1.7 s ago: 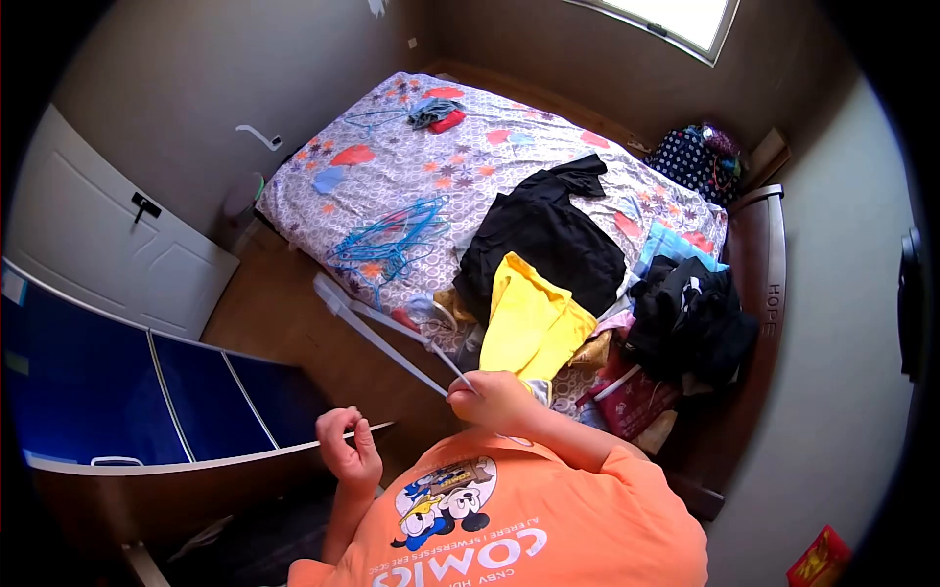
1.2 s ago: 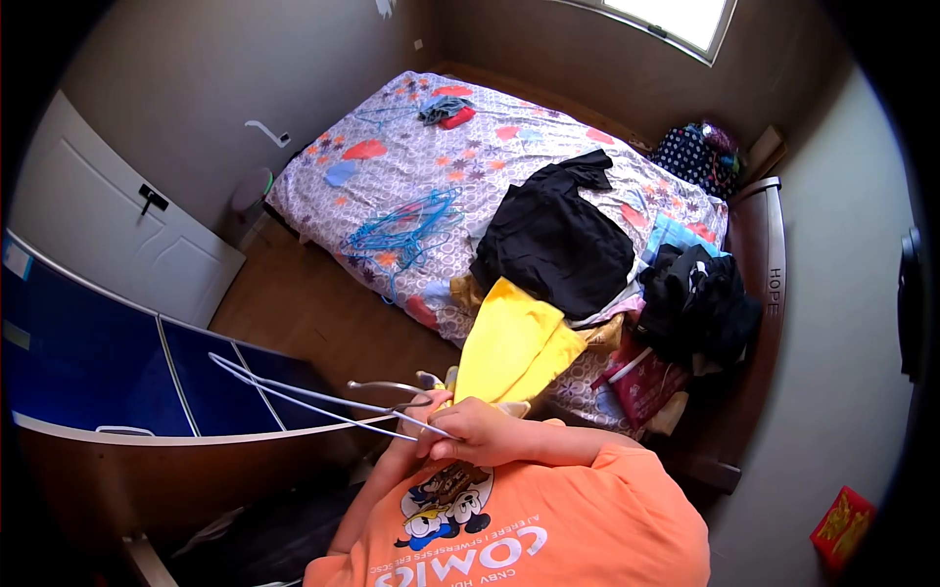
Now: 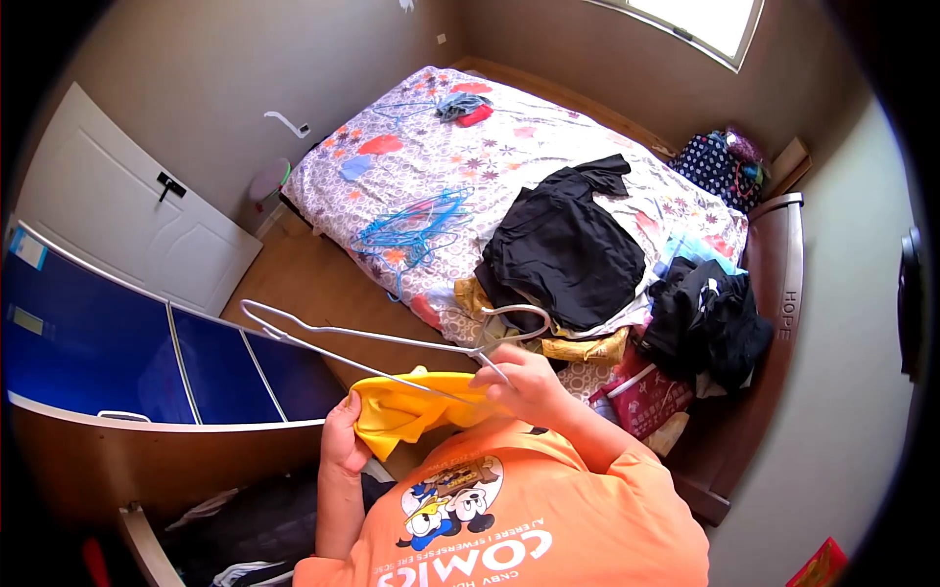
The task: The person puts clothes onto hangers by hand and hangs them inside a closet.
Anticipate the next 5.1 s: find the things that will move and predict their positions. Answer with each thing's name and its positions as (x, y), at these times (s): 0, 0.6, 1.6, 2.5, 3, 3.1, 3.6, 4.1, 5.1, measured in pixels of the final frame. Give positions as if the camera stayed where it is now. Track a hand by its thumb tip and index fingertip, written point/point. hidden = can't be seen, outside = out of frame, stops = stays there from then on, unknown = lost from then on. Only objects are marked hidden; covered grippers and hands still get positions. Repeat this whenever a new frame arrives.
yellow and grey shirt: (416, 405) (387, 396) (368, 347) (369, 374) (366, 366) (373, 356) (375, 351) (376, 359) (381, 390)
white wire hanger: (404, 360) (504, 272) (421, 368) (385, 314) (365, 328) (364, 327) (319, 328) (322, 331) (346, 377)
left hand: (351, 390)/(371, 385) (349, 378)/(372, 367) (344, 354)/(340, 332) (318, 346)/(315, 330) (302, 357)/(294, 345) (299, 363)/(292, 352) (278, 366)/(272, 353) (283, 365)/(278, 351) (305, 401)/(308, 379)
right hand: (479, 390)/(473, 386) (529, 349)/(527, 337) (449, 366)/(448, 360) (435, 350)/(449, 335) (440, 306)/(431, 302) (448, 285)/(440, 281) (473, 272)/(448, 255) (477, 265)/(463, 285) (472, 327)/(487, 338)

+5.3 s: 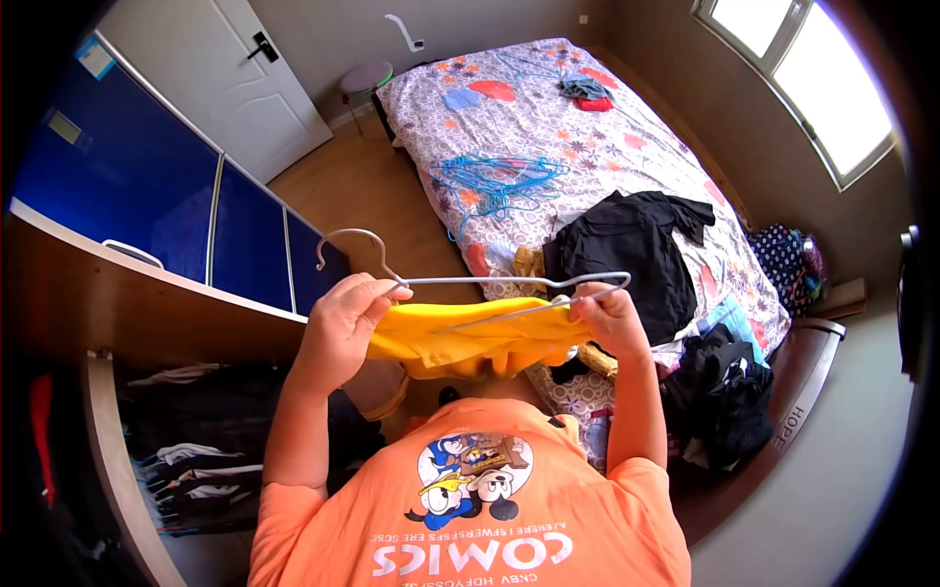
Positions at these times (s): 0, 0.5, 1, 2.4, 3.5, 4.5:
yellow and grey shirt: (476, 335) (475, 324) (496, 305) (489, 285) (468, 310) (483, 284)
white wire hanger: (433, 301) (416, 303) (428, 305) (424, 308) (410, 299) (472, 243)
left hand: (391, 300)/(399, 286) (372, 292)/(361, 307) (401, 309)/(365, 322) (406, 306)/(383, 318) (402, 286)/(385, 296) (363, 281)/(327, 236)
right hand: (573, 301)/(573, 316) (570, 286)/(566, 277) (571, 245)/(567, 235) (576, 243)/(570, 221) (525, 293)/(527, 262) (607, 271)/(617, 253)

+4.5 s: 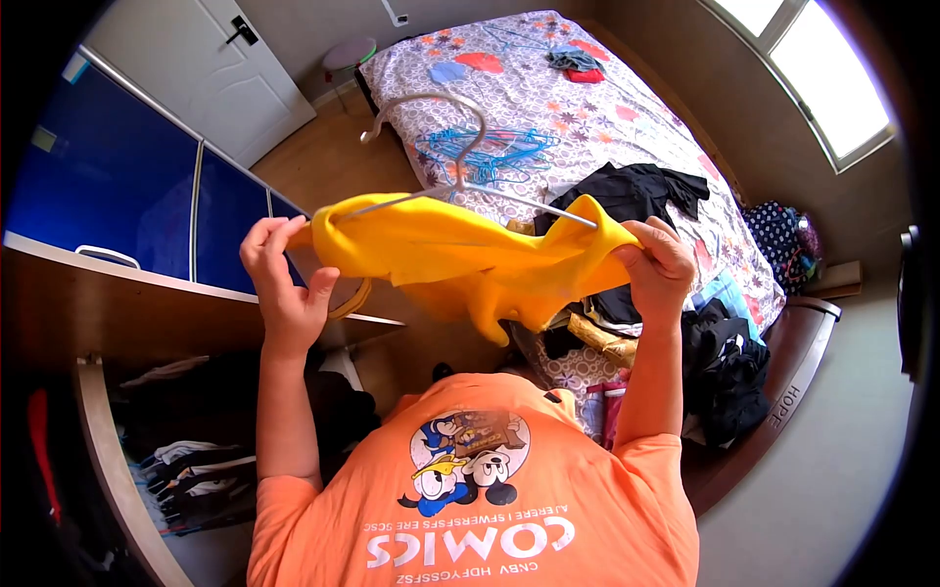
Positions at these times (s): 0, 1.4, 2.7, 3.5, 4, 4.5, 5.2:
yellow and grey shirt: (473, 264) (451, 279) (455, 286) (462, 256) (460, 266) (450, 266) (451, 283)
white wire hanger: (460, 220) (422, 242) (462, 259) (485, 217) (528, 228) (490, 231) (455, 252)
left hand: (343, 266)/(303, 219) (337, 270)/(329, 262) (365, 280)/(356, 268) (318, 278)/(299, 249) (250, 276)/(264, 272) (371, 281)/(306, 250) (316, 265)/(313, 250)
right hand: (606, 248)/(617, 229) (533, 259)/(537, 259) (552, 236)/(543, 234) (605, 238)/(617, 236) (630, 241)/(638, 242) (603, 247)/(613, 244) (573, 267)/(591, 264)

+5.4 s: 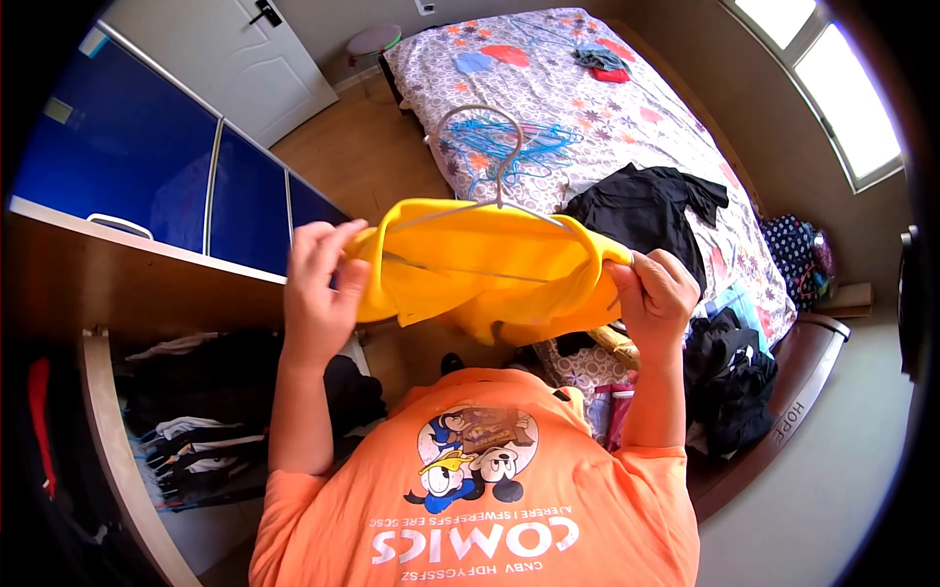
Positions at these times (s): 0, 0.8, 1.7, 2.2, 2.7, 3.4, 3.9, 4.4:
yellow and grey shirt: (488, 270) (477, 254) (457, 213) (463, 241) (467, 277) (438, 307) (419, 331) (410, 348)
white wire hanger: (492, 235) (444, 226) (393, 163) (492, 199) (476, 237) (428, 290) (378, 351) (346, 390)
left hand: (368, 257)/(358, 230) (337, 278)/(331, 269) (280, 251)/(266, 243) (354, 266)/(342, 253) (380, 275)/(356, 270) (348, 353)/(335, 347) (308, 426)/(287, 408) (283, 449)/(272, 443)
right hand: (608, 263)/(626, 261) (650, 224)/(652, 208) (656, 187)/(650, 178) (609, 211)/(633, 157) (593, 211)/(598, 185) (530, 238)/(512, 207) (504, 270)/(509, 245) (469, 308)/(445, 278)

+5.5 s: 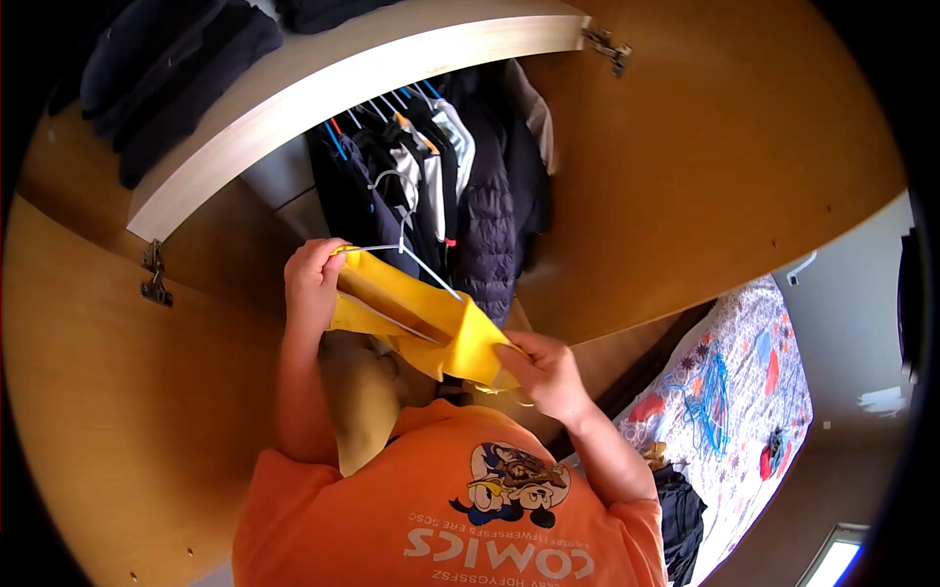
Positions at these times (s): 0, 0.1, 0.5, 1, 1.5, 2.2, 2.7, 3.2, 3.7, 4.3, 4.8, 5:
yellow and grey shirt: (416, 323) (393, 306) (344, 249) (325, 200) (346, 226) (387, 233) stops
white wire hanger: (394, 279) (369, 262) (318, 177) (316, 154) hidden hidden hidden hidden hidden hidden hidden hidden
black shirt: (679, 521) (679, 521) (679, 521) (679, 521) (679, 521) (679, 521) (679, 521) (669, 537) (679, 529) (715, 509) (720, 507) (725, 510)
left hand: (340, 254)/(342, 247) (326, 241)/(328, 234) (303, 167)/(296, 157) (318, 127)/(310, 125) (327, 136)/(317, 132) (498, 357)/(513, 329) (577, 445)/(593, 433) (611, 468)/(622, 458) (661, 429)/(662, 424) (670, 400)/(680, 391) (679, 393)/(674, 389) (697, 388)/(692, 385)
right hand: (500, 354)/(492, 348) (461, 324)/(454, 321) (369, 226)/(369, 229) (323, 170)/(325, 172) (330, 204)/(338, 199) (520, 361)/(519, 356) (602, 509)/(598, 511) (621, 522)/(623, 521) (609, 525)/(620, 520) (655, 514)/(661, 519) (652, 508)/(656, 509) (661, 516)/(671, 516)

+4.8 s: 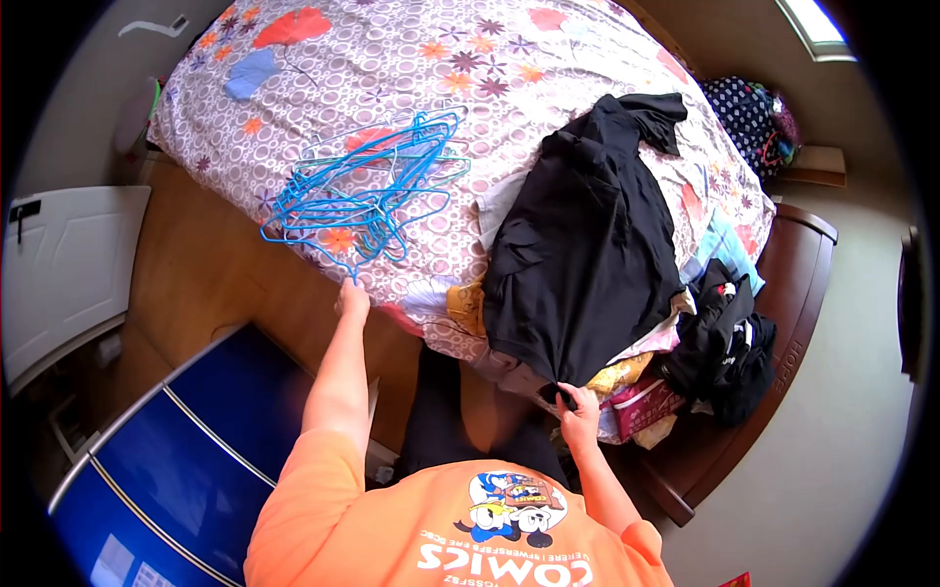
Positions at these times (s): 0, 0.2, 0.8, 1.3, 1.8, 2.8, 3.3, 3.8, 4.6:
black shirt: (585, 247) (597, 255) (681, 413) (706, 513) (642, 568) outside outside outside outside
blue hanger: (352, 227) (338, 224) (543, 349) (628, 501) (614, 522) outside outside outside outside
left hand: (359, 281)/(356, 284) (339, 279)/(338, 280) (478, 468)/(470, 460) (570, 561)/(567, 562) outside outside outside outside outside
right hand: (560, 398)/(562, 386) (577, 391)/(580, 376) (586, 487)/(588, 476) (643, 542)/(639, 544) outside/(608, 581) outside outside outside outside

